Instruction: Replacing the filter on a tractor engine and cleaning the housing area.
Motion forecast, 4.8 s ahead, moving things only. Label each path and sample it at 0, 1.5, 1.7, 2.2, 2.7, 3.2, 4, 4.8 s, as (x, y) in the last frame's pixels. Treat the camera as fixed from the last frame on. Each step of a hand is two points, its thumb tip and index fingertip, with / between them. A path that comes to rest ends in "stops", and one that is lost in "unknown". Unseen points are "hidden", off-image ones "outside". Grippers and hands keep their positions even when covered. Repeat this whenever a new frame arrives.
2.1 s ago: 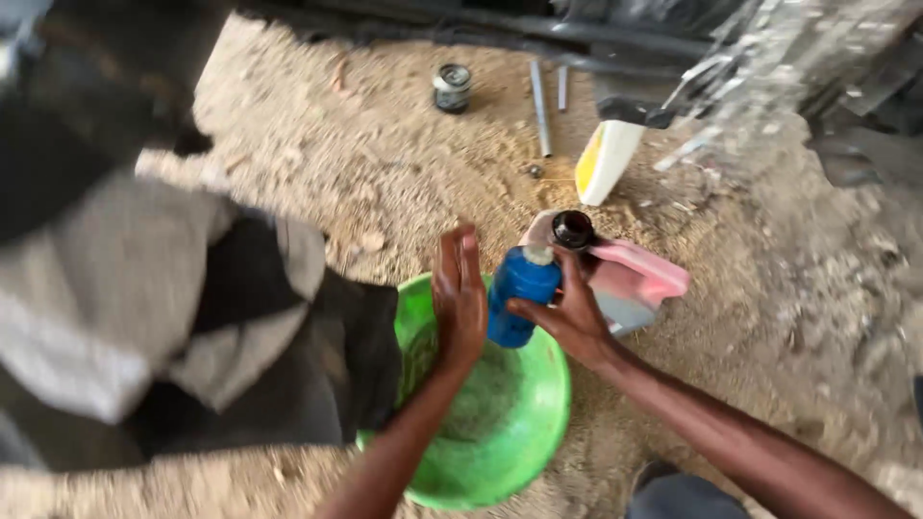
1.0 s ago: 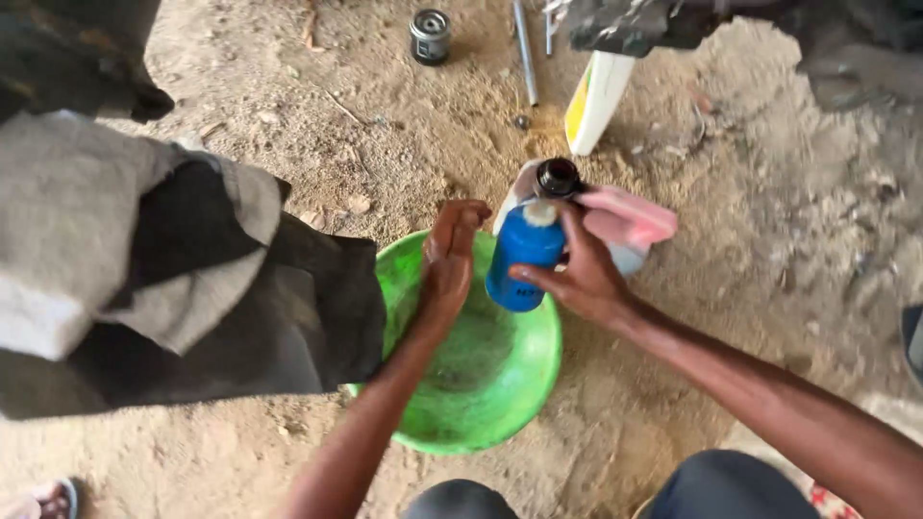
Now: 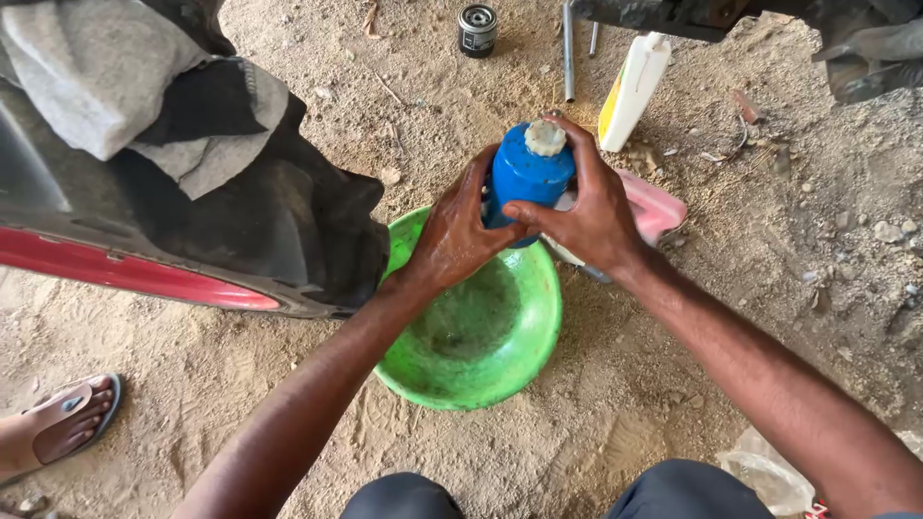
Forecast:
blue Bosch filter: (531, 176) (488, 142) (492, 152) (504, 154) (543, 169) (547, 175) (513, 181) (480, 297)
grey oil jug with pink handle: (637, 219) (580, 224) (586, 218) (608, 263) (620, 271) (637, 260) stops
left hand: (533, 226)/(498, 141) (515, 139)/(463, 137) (498, 134)/(466, 145) (497, 130)/(486, 143) (535, 139)/(533, 166) (542, 147)/(543, 176) (506, 155)/(494, 178) (465, 302)/(473, 272)
right hand: (509, 216)/(553, 119) (609, 174)/(620, 175) (617, 161)/(634, 162) (633, 190)/(638, 198) (626, 208)/(627, 204) (599, 202)/(595, 197) (554, 224)/(548, 189) (527, 278)/(521, 252)

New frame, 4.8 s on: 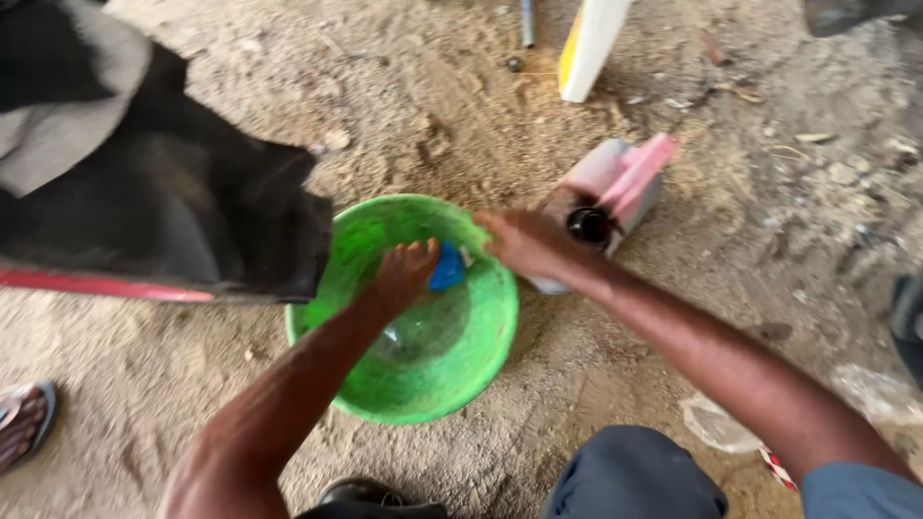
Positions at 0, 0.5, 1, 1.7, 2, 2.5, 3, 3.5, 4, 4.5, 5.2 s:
blue Bosch filter: (444, 267) (429, 287) (429, 287) (429, 287) (429, 287) (429, 287) (429, 287) (429, 287) (522, 274) (840, 419) outside
grey oil jug with pink handle: (603, 209) (596, 223) (688, 288) outside outside outside outside stops
green plastic basin: (404, 308) (404, 308) (404, 308) (404, 308) (404, 308) (404, 308) (404, 308) (404, 308) (500, 294) (801, 429) outside
left hand: (429, 272)/(434, 241) (505, 231)/(494, 205) (672, 190)/(663, 184) outside outside outside (681, 285)/(675, 284) (477, 235)/(475, 220) (528, 272)/(528, 254) (777, 401)/(820, 371) outside
right hand: (487, 248)/(480, 220) (596, 214)/(578, 200) (667, 282)/(666, 254) outside outside outside (679, 310)/(676, 307) (501, 290)/(500, 288) (569, 348)/(566, 331) outside/(770, 515) outside

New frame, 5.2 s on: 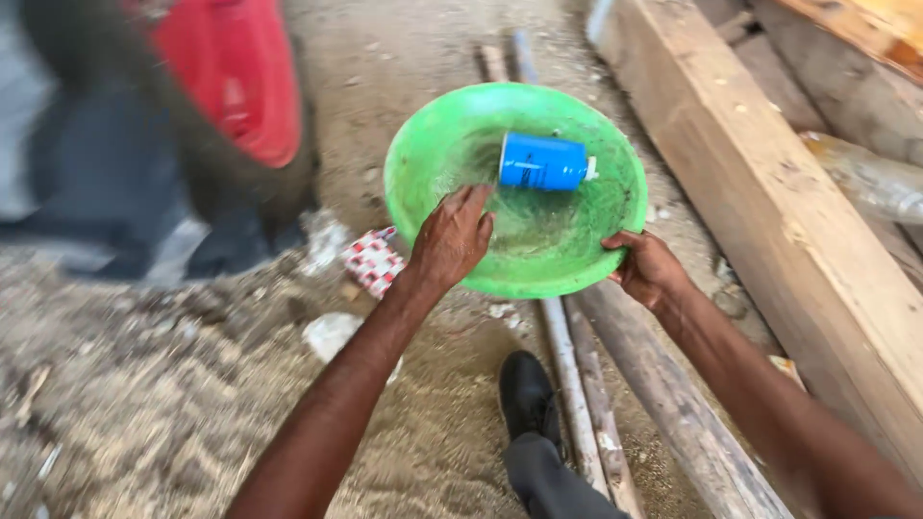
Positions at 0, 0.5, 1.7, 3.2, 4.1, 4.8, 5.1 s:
blue Bosch filter: (544, 161) (657, 167) (641, 80) hidden hidden hidden hidden
green plastic basin: (516, 190) (626, 177) (557, 207) stops
left hand: (491, 219)/(488, 190) (568, 205)/(558, 174) (445, 155)/(438, 152) unknown
right hand: (605, 241)/(600, 232) (658, 240)/(662, 234) (514, 137)/(500, 140) unknown

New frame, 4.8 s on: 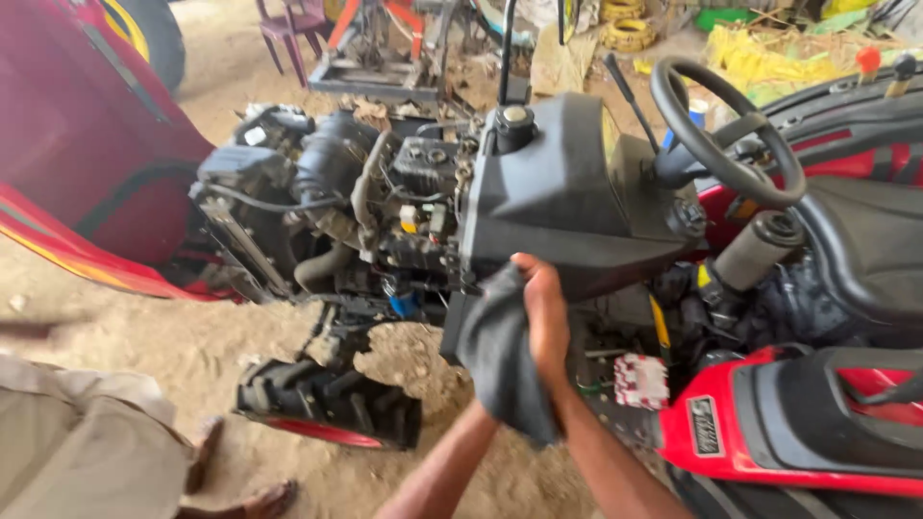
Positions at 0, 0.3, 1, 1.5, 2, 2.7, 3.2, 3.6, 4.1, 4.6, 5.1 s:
grey and black rag: (505, 353) (473, 334) (541, 285) (441, 406) (399, 356) (348, 319) (378, 331) (379, 320) (312, 344) (322, 280) (330, 236)
left hand: (494, 255)/(525, 227) (479, 295)/(485, 276) (557, 335)/(560, 300) (481, 215)/(514, 187) (455, 256)/(451, 236) (349, 304)/(365, 303) (362, 319)/(387, 331) (351, 305)/(375, 305) (362, 339)/(367, 342) (374, 302)/(377, 293) (302, 233)/(313, 234)
right hand: (525, 290)/(512, 267) (482, 294)/(502, 246) (550, 272)/(553, 242) (523, 312)/(495, 301) (469, 310)/(447, 293) (356, 327)/(360, 310) (373, 324)/(380, 326) (382, 312)/(383, 319) (289, 334)/(287, 328) (318, 265)/(319, 259) (356, 209)/(353, 210)

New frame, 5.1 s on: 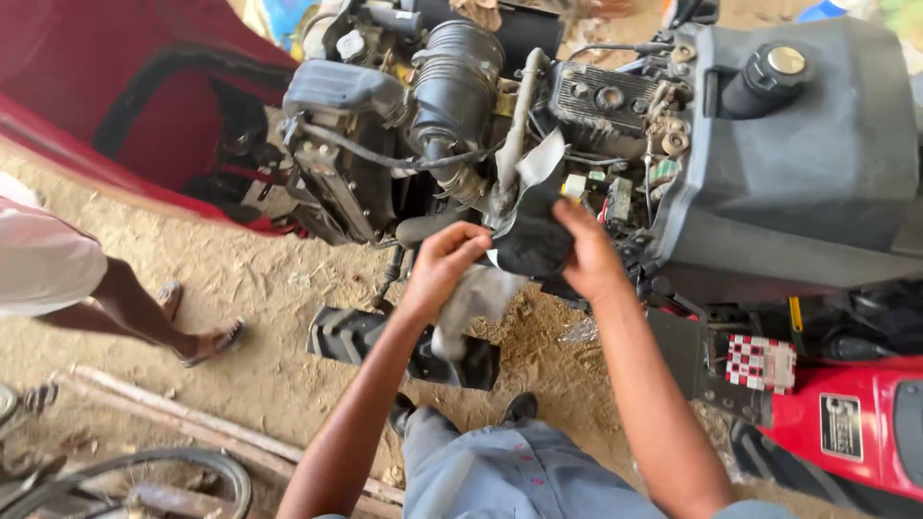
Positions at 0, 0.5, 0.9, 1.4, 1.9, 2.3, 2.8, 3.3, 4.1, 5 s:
grey and black rag: (519, 245) (523, 315) (561, 511) outside (864, 447) (789, 422) (757, 410) outside outside (107, 426)
red and white checkered filter box: (760, 363) (760, 363) (760, 363) (760, 363) (760, 363) (769, 362) (775, 376) (846, 408) (506, 442) (173, 301)
left hand: (491, 247)/(494, 240) (510, 306)/(529, 304) outside outside (834, 433)/(836, 436) (791, 376)/(793, 384) (750, 390)/(759, 372) outside/(857, 400) outside/(434, 480) (74, 377)/(45, 342)
right hand: (556, 209)/(540, 202) (564, 263)/(556, 246) (549, 318)/(536, 304) outside (873, 451)/(870, 431) (778, 373)/(812, 372) (793, 385)/(845, 366) outside/(882, 393) (518, 402)/(479, 423) (144, 314)/(142, 280)

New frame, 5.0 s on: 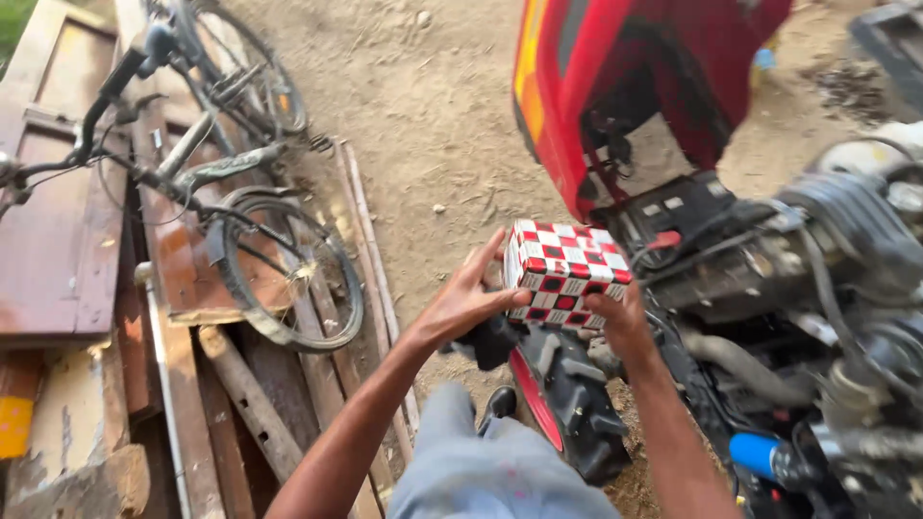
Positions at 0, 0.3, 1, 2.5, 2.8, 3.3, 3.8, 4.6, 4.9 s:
grey and black rag: (487, 342) (450, 210) outside outside outside outside outside outside outside
red and white checkered filter box: (565, 274) (520, 160) outside outside outside outside outside outside outside
left hand: (520, 299)/(500, 235) (478, 159)/(464, 140) outside outside outside outside outside outside outside
right hand: (591, 299)/(588, 255) (543, 157)/(541, 127) outside outside outside outside outside outside outside

